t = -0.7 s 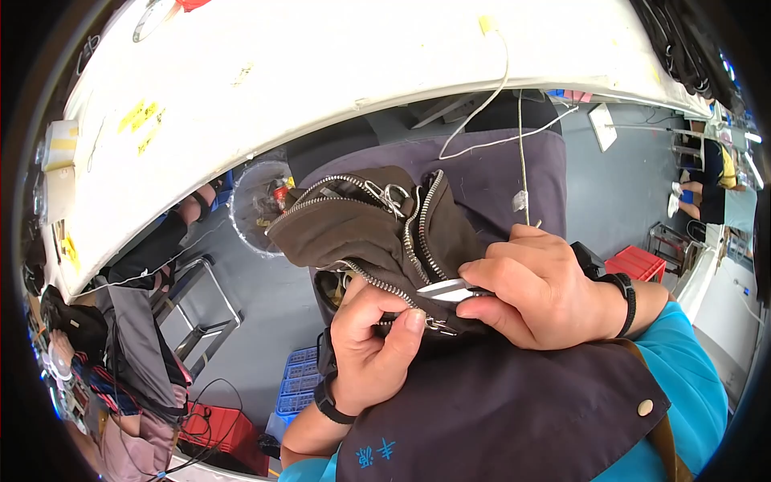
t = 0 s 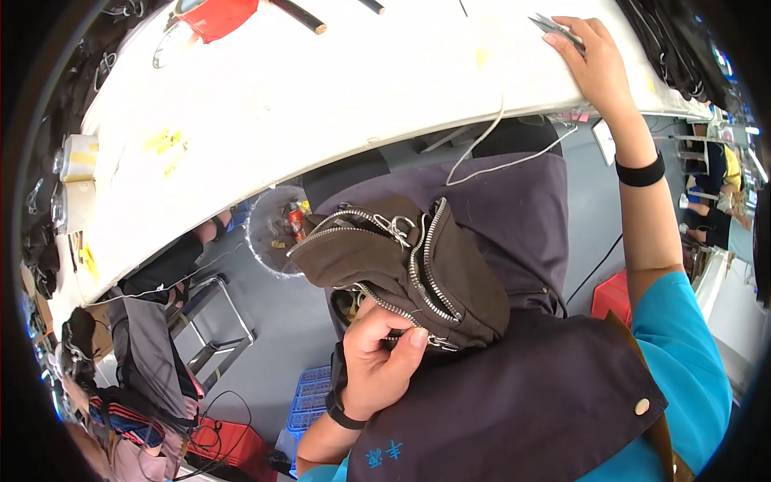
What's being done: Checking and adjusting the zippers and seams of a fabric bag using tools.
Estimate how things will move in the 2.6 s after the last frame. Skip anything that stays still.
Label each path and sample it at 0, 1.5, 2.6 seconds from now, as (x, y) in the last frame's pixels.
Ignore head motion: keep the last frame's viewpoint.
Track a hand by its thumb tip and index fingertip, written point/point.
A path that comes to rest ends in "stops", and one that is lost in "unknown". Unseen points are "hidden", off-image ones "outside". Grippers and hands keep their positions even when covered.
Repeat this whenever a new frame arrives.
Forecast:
dark brown zippered fabric bag: (400, 271) (382, 296) (393, 238)
left hand: (423, 329)/(415, 329) (410, 365)/(407, 324) (408, 324)/(390, 256)
right hand: (560, 39)/(564, 19) (455, 307)/(449, 306) (451, 368)/(435, 280)

